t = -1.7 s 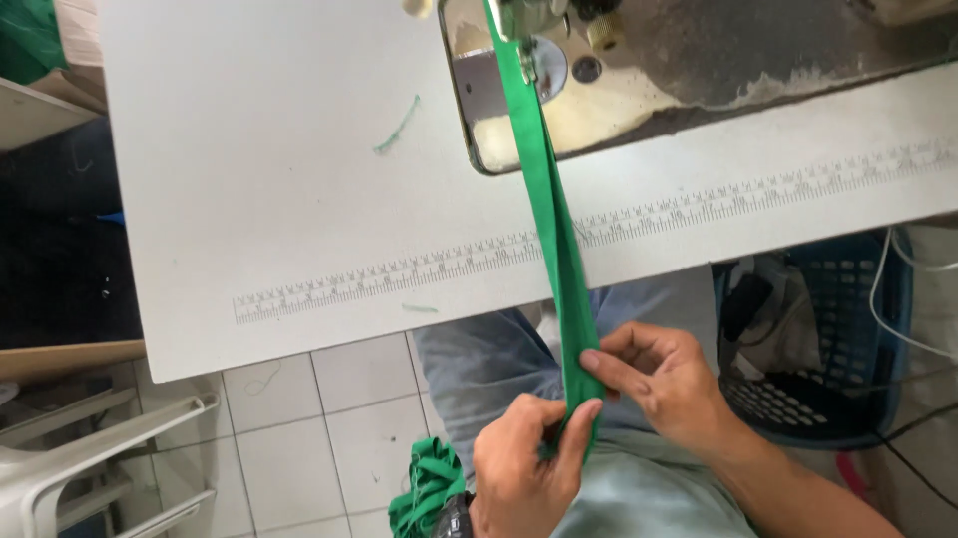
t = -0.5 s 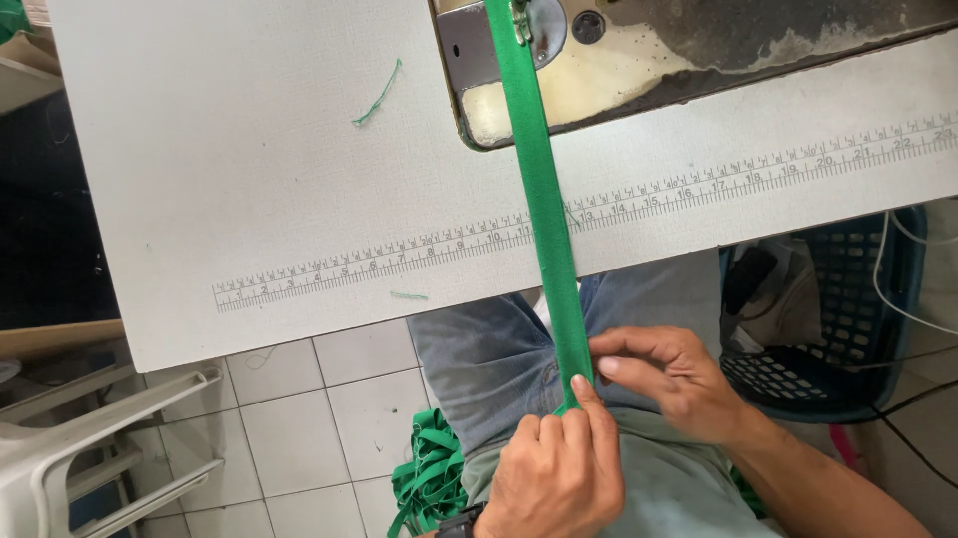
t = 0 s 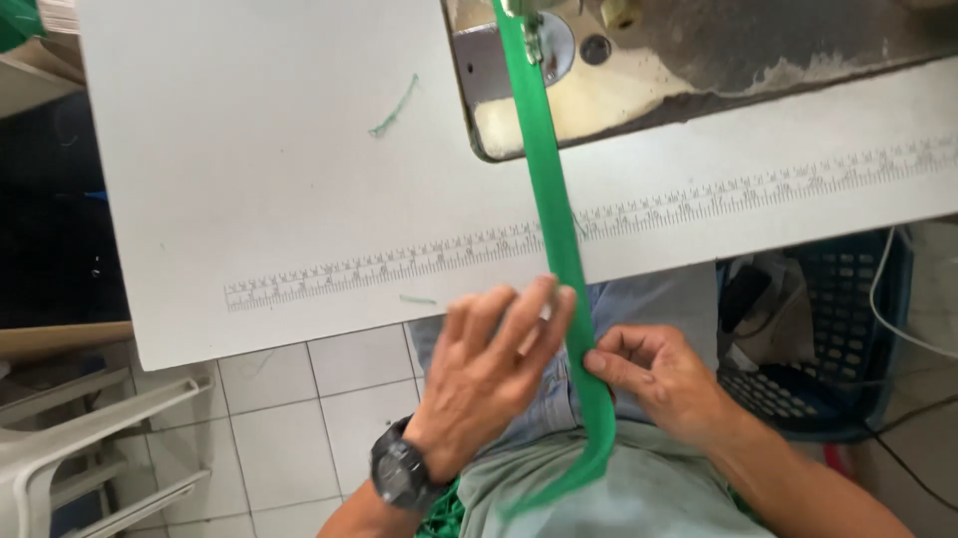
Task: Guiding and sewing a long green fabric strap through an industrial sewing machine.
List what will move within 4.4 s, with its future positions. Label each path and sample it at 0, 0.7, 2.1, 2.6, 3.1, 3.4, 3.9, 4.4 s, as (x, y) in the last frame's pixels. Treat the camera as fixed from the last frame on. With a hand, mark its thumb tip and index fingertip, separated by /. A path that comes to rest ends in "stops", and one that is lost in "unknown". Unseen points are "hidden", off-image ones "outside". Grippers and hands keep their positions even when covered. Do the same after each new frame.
long green fabric strap: (561, 247) (566, 221) (554, 176) (548, 158) (553, 177) (554, 174) (563, 198) (561, 193)
left hand: (539, 320)/(563, 294) (570, 341)/(589, 319) outside outside outside (583, 368)/(541, 352) (591, 364)/(580, 366) (596, 369)/(592, 359)
right hand: (586, 359)/(602, 377) (601, 317)/(570, 287) (571, 268)/(567, 252) (574, 171)/(548, 168) (620, 164)/(551, 141) (637, 361)/(643, 349) (590, 350)/(595, 357) (598, 378)/(581, 364)

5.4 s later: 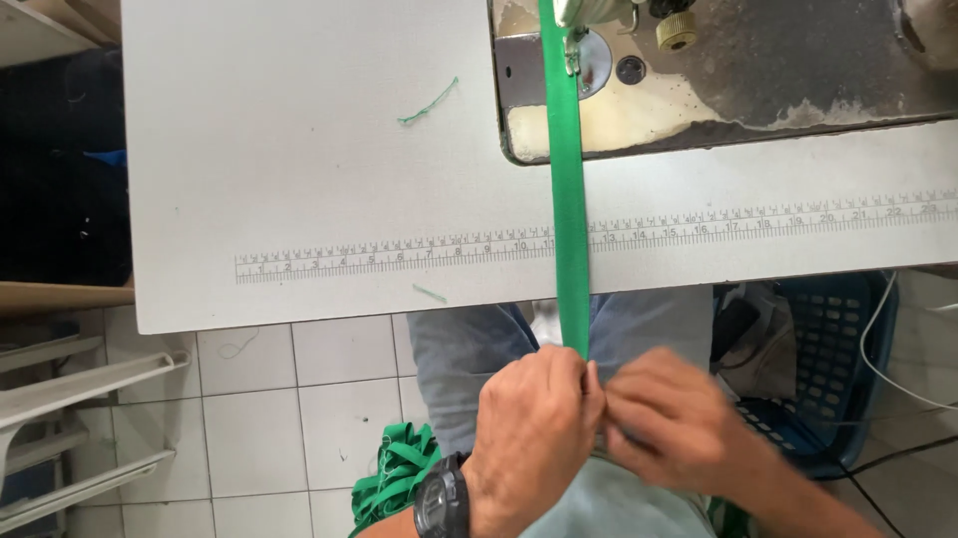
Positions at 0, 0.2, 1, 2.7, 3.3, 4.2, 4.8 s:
long green fabric strap: (567, 187) (568, 184) (572, 207) (576, 108) (572, 125) (578, 133) (579, 123)
left hand: (594, 370)/(577, 387) (593, 367)/(581, 400) outside unknown
right hand: (599, 412)/(605, 400) (616, 328)/(595, 290) (597, 316)/(589, 304) (601, 144)/(587, 146) (598, 196)/(604, 170) (610, 214)/(601, 222) (603, 215)/(601, 236)

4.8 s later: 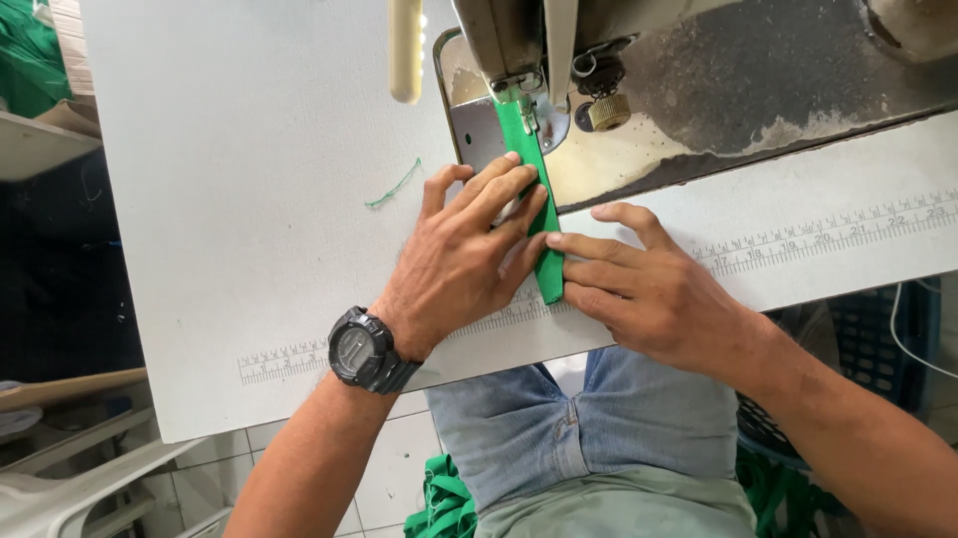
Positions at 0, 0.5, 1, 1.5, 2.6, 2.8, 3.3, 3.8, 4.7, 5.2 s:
long green fabric strap: (539, 187) (537, 181) (536, 184) (524, 160) (524, 164) (523, 163) (529, 166) (528, 174) (525, 167) (526, 163)
left hand: (539, 228)/(542, 192) (551, 235)/(541, 199) (541, 208)/(530, 167) (544, 249)/(543, 222) (549, 232)/(535, 220) (549, 231)/(535, 220) (548, 257)/(537, 226) (542, 256)/(539, 253) (540, 226)/(518, 184) (549, 235)/(539, 182)
right hand: (573, 285)/(577, 302) (569, 276)/(573, 282) (585, 226)/(559, 250) (565, 250)/(553, 249) (602, 305)/(597, 293) (619, 343)/(608, 324) (578, 249)/(572, 240) (574, 260)/(567, 244) (570, 260)/(556, 251) (570, 259)/(560, 252)

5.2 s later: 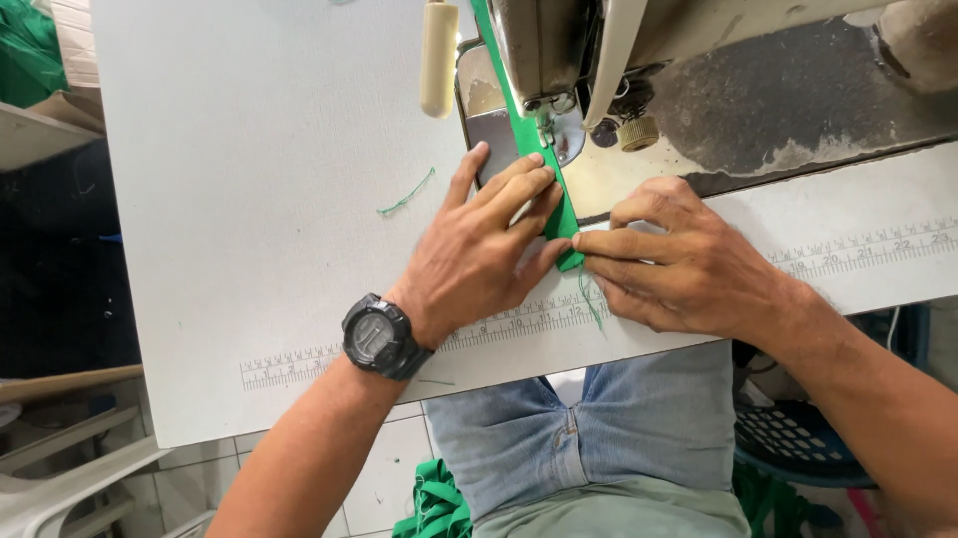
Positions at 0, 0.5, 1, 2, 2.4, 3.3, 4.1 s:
long green fabric strap: (548, 172) (547, 172) (554, 166) (531, 130) (513, 120) (542, 154) (542, 153)
left hand: (567, 245)/(559, 192) (568, 246)/(558, 195) (569, 240)/(557, 195) (528, 170)/(519, 129) (96, 100)/(24, 70) (543, 191)/(545, 196) (558, 205)/(547, 196)
right hand: (588, 270)/(578, 262) (586, 278)/(581, 265) (592, 279)/(581, 259) (573, 240)/(561, 214) (567, 234)/(552, 202) (585, 211)/(567, 203) (590, 203)/(568, 193)

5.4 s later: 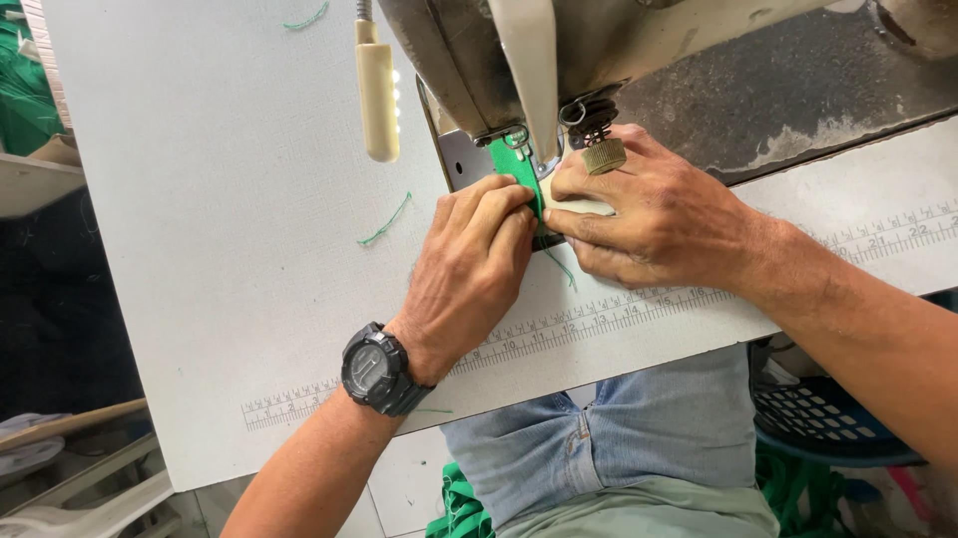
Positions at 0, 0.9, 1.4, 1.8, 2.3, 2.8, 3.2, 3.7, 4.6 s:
long green fabric strap: (522, 170) (521, 169) (520, 170) (521, 169) (519, 168) (518, 170) (519, 170) (512, 166) (505, 138)
left hand: (532, 218)/(528, 213) (533, 218)/(526, 219) (528, 216)/(526, 215) (527, 217)/(525, 218) (532, 218)/(529, 214) (530, 227)/(531, 219) (517, 238)/(532, 219) (531, 252)/(533, 219) (520, 217)/(522, 169)
right hand: (570, 232)/(550, 217) (576, 222)/(552, 218) (582, 214)/(552, 203) (581, 209)/(549, 201) (574, 218)/(548, 209) (572, 220)/(549, 217) (573, 222)/(543, 211) (575, 219)/(550, 211) (559, 204)/(538, 168)

